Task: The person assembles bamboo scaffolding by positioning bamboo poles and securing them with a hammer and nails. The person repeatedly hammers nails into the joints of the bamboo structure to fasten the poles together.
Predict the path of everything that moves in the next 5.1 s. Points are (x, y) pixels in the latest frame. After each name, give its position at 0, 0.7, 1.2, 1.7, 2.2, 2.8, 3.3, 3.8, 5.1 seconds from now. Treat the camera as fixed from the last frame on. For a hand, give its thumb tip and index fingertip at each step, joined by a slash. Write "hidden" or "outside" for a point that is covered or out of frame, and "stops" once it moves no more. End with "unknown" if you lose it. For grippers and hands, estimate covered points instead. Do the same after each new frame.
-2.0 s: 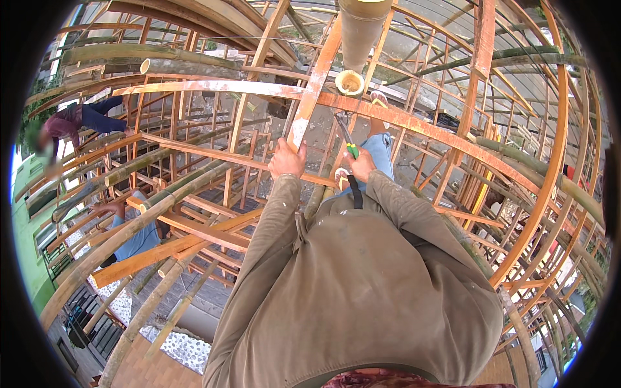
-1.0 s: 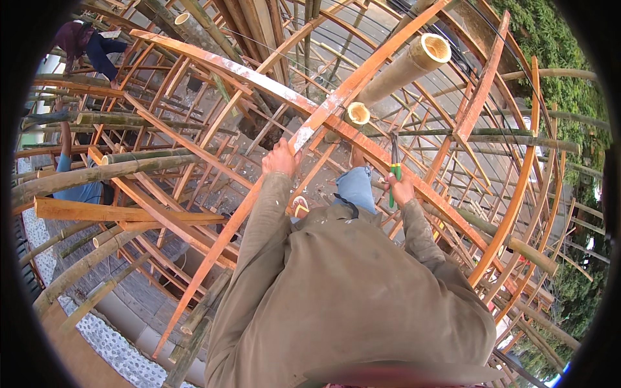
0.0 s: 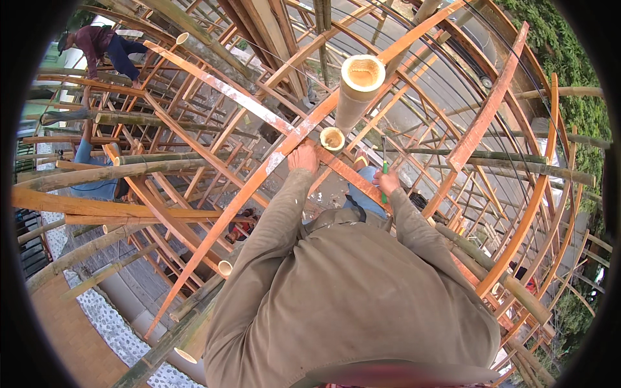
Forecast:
green-handled pincers: (385, 166) (360, 154) (367, 149) (355, 151) (365, 153) (364, 178) (353, 186) (344, 181) (315, 168)
left hand: (314, 150)/(309, 150) (309, 139)/(305, 140) (310, 151)/(307, 151) (310, 150)/(308, 152) (314, 153)/(310, 149) (258, 164)/(246, 160) (265, 161)/(261, 164) (263, 161)/(259, 164) (260, 161)/(257, 165)
right hand: (376, 172)/(378, 173) (355, 156)/(352, 161) (356, 154)/(356, 155) (341, 153)/(339, 155) (355, 155)/(353, 155) (366, 191)/(362, 184) (361, 199)/(350, 186) (346, 197)/(337, 179) (313, 154)/(316, 161)

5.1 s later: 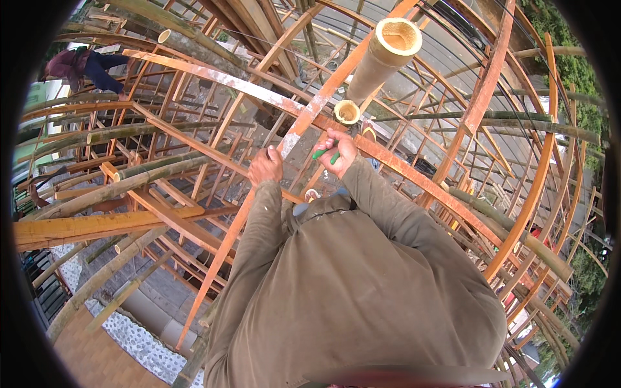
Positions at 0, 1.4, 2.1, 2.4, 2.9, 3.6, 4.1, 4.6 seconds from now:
green-handled pincers: (332, 145) (355, 154) (351, 161) (369, 161) (355, 164) (374, 161) (368, 169) (380, 183)
right hand: (328, 131)/(331, 137) (338, 171)/(342, 172) (340, 173)/(347, 170) (355, 188)/(358, 186) (348, 177)/(356, 173) (367, 175)/(361, 174) (364, 186)/(363, 188) (391, 204)/(382, 177)

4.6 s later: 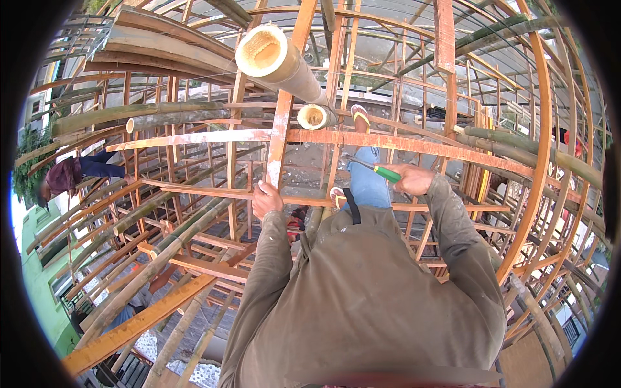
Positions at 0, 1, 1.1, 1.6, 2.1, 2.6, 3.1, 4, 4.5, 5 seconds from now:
green-handled pincers: (377, 169) (363, 113) (362, 109) (351, 123) (364, 106) (371, 111) (369, 164) (339, 174) stops
left hand: (261, 181)/(264, 186) (261, 187)/(266, 194) (261, 188)/(266, 194) (263, 187)/(266, 189) (266, 183)/(267, 186) (268, 178)/(269, 181) (268, 175)/(270, 178) (271, 173)/(273, 176) (268, 175)/(270, 175) (267, 176)/(269, 178)
right hand: (397, 185)/(378, 161) (379, 122)/(365, 118) (379, 117)/(367, 116) (358, 135)/(354, 135) (378, 114)/(376, 107) (385, 123)/(377, 111) (383, 182)/(371, 159) (354, 185)/(340, 178) (355, 193)/(336, 181) (354, 190)/(335, 182)

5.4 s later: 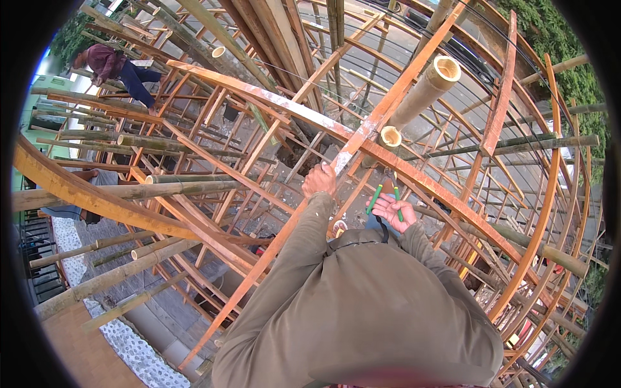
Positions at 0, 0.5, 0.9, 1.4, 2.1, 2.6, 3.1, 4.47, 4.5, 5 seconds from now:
green-handled pincers: (387, 192) (402, 204) (403, 207) (410, 211) (399, 201) (410, 210) (435, 227) (426, 151) (425, 149) (429, 130)
right hand: (394, 206)/(376, 194) (402, 217)/(395, 214) (400, 223)/(398, 224) (409, 227)/(412, 227) (397, 208)/(396, 205) (409, 228)/(407, 224) (427, 248)/(432, 234) (435, 163)/(427, 152) (435, 160)/(427, 149) (443, 138)/(436, 137)

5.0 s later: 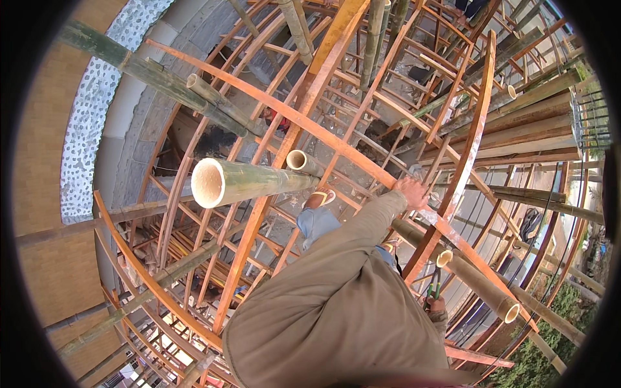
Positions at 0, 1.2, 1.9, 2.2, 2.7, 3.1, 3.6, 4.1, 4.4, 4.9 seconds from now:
green-handled pincers: (435, 286) (437, 244) (439, 180) (441, 166) (443, 168) (440, 169) (436, 171) stops
left hand: (426, 200)/(420, 191) (425, 197)/(424, 189) (320, 283)/(320, 286) (330, 275)/(330, 278) (329, 274)/(329, 276) (321, 275)/(320, 276) (313, 275)/(311, 275) (306, 270)/(305, 269) (300, 263)/(299, 261) (247, 198)/(234, 189)
right hand: (428, 299)/(428, 293) (430, 258)/(434, 250) (433, 195)/(436, 192) (435, 182)/(438, 181) (436, 182)/(438, 182) (433, 184)/(437, 184) (430, 186)/(436, 184) stops

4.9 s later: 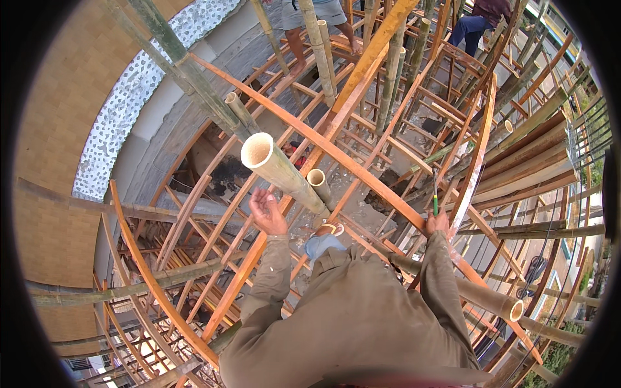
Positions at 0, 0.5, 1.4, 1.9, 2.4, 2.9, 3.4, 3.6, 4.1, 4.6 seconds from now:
green-handled pincers: (436, 197) (436, 203) (423, 312) (383, 345) (363, 336) (384, 345) (377, 339) stops
left hand: (270, 198)/(259, 190) (243, 165)/(240, 138) (440, 242)/(449, 233) (509, 338)/(530, 328) (506, 323)/(516, 318) (507, 315)/(516, 317) (507, 315)/(515, 317) (507, 315)/(515, 317) (512, 328)/(530, 317) (514, 321)/(518, 312)
right hand: (430, 210)/(436, 209) (430, 218)/(436, 214) (417, 311)/(417, 313) (376, 345)/(379, 353) (350, 337)/(357, 344) (370, 345)/(376, 353) (369, 337)/(371, 346) stops

